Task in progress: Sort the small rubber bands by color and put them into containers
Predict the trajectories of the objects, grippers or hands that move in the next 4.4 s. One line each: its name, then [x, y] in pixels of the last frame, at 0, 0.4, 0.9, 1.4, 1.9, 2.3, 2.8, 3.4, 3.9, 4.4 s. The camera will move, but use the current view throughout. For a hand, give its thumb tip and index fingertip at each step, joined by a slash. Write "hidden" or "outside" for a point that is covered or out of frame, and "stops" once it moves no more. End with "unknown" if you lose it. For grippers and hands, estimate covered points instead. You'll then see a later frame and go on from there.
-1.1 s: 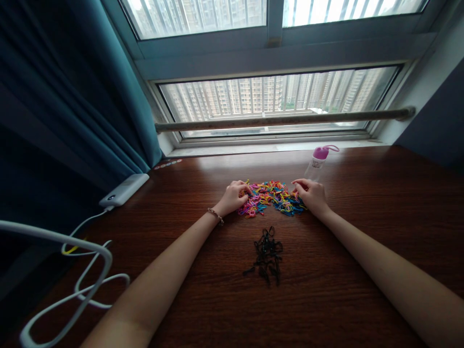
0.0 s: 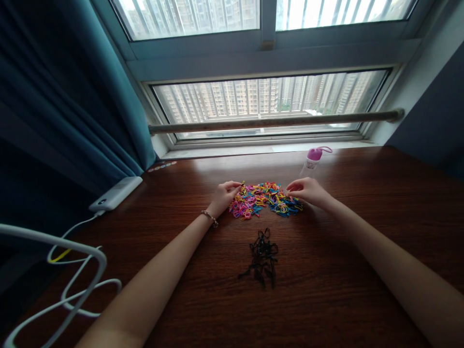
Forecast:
black rubber band: hidden hidden hidden hidden hidden [251, 196] [263, 221] stops
left hand: [242, 188]/[242, 187] [257, 206]/[259, 206] [265, 213]/[265, 217] [244, 195]/[242, 194] [240, 189]/[240, 190] [252, 196]/[252, 199] [250, 193]/[251, 197] [253, 199]/[260, 196] [254, 200]/[260, 195] [250, 196]/[254, 191]
right hand: [288, 194]/[286, 192] [288, 198]/[285, 197] [286, 187]/[285, 188] [278, 227]/[270, 223] [287, 187]/[286, 189] [287, 192]/[286, 191] [286, 190]/[284, 189] [281, 191]/[278, 190] [273, 207]/[269, 207] [286, 185]/[284, 184]

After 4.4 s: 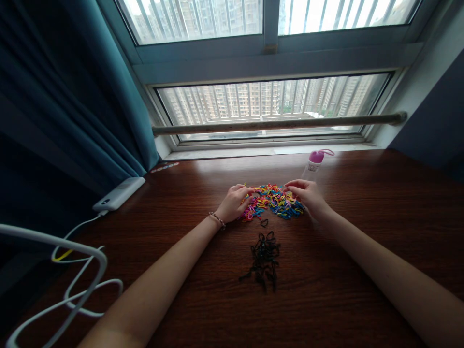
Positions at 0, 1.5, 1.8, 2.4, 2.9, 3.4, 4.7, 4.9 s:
left hand: [252, 198]/[256, 193] [261, 204]/[261, 205] [273, 221]/[273, 222] [273, 227]/[274, 228] [266, 214]/[274, 204] [258, 202]/[260, 198] stops
right hand: [288, 187]/[285, 187] [289, 190]/[288, 188] [289, 188]/[289, 185] [285, 200]/[283, 194] [289, 192]/[283, 191] [285, 196]/[278, 194] [287, 190]/[287, 184] [287, 191]/[287, 184]

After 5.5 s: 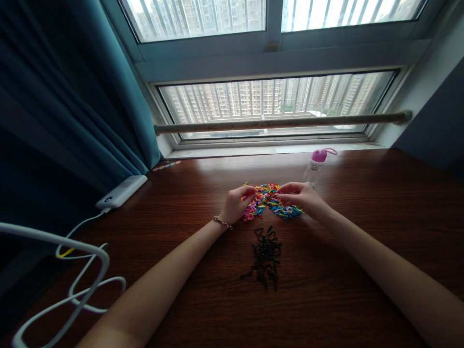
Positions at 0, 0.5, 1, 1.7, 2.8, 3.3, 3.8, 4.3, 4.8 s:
orange rubber band: hidden [267, 214] [266, 233] stops
left hand: [256, 195]/[257, 193] [268, 211]/[267, 210] [256, 196]/[257, 194] [256, 202]/[256, 203] [248, 198]/[253, 199] [256, 211]/[269, 211] [259, 200]/[259, 200] [259, 200]/[258, 200] [259, 211]/[270, 210]
right hand: [279, 198]/[277, 194] [288, 192]/[284, 191] [288, 197]/[282, 193] [289, 187]/[286, 188] [289, 194]/[285, 193] [288, 192]/[287, 185] [285, 189]/[285, 190] [280, 195]/[280, 195] [291, 192]/[290, 191]

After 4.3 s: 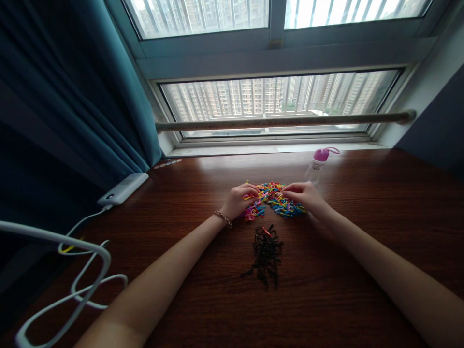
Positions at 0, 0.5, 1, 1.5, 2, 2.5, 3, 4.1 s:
left hand: [260, 198]/[260, 198] [260, 210]/[271, 209] [260, 209]/[271, 207] [262, 200]/[262, 201] [274, 222]/[278, 216] [249, 185]/[250, 186] stops
right hand: [282, 194]/[281, 194] [292, 191]/[292, 190] [289, 197]/[287, 197] [291, 191]/[290, 190] [289, 198]/[286, 196] [291, 198]/[286, 196] [292, 189]/[290, 186] [291, 196]/[289, 194]

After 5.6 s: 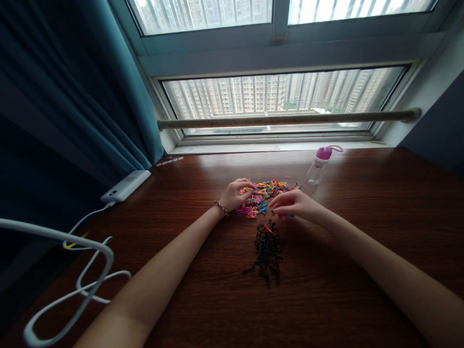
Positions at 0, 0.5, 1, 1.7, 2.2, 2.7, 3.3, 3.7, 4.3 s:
left hand: [255, 192]/[258, 190] [252, 192]/[253, 193] [261, 200]/[258, 198] [256, 193]/[255, 193] [256, 194]/[254, 191] [266, 203]/[267, 204] [265, 203]/[266, 203] [258, 198]/[264, 192] [248, 186]/[250, 183]
right hand: [275, 213]/[269, 209] [278, 202]/[272, 203] [285, 196]/[280, 195] [284, 195]/[276, 193] [281, 199]/[272, 193] [281, 203]/[271, 203] [281, 196]/[278, 193] [280, 194]/[279, 192] [274, 206]/[264, 200]

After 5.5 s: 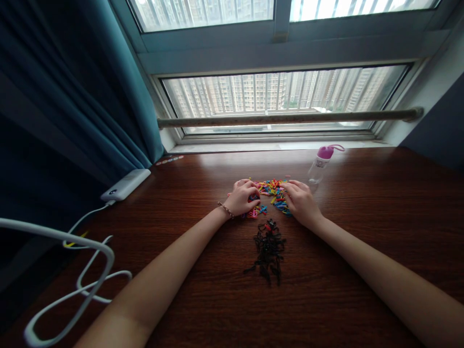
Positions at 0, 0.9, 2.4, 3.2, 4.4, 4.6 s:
left hand: [260, 202]/[260, 199] [271, 210]/[268, 212] [246, 187]/[247, 182] [244, 182]/[244, 181] [253, 190]/[250, 194] [263, 199]/[258, 204]
right hand: [285, 193]/[279, 187] [292, 189]/[285, 183] [278, 199]/[277, 199] [279, 199]/[277, 200] [292, 186]/[289, 182] [296, 185]/[293, 183]

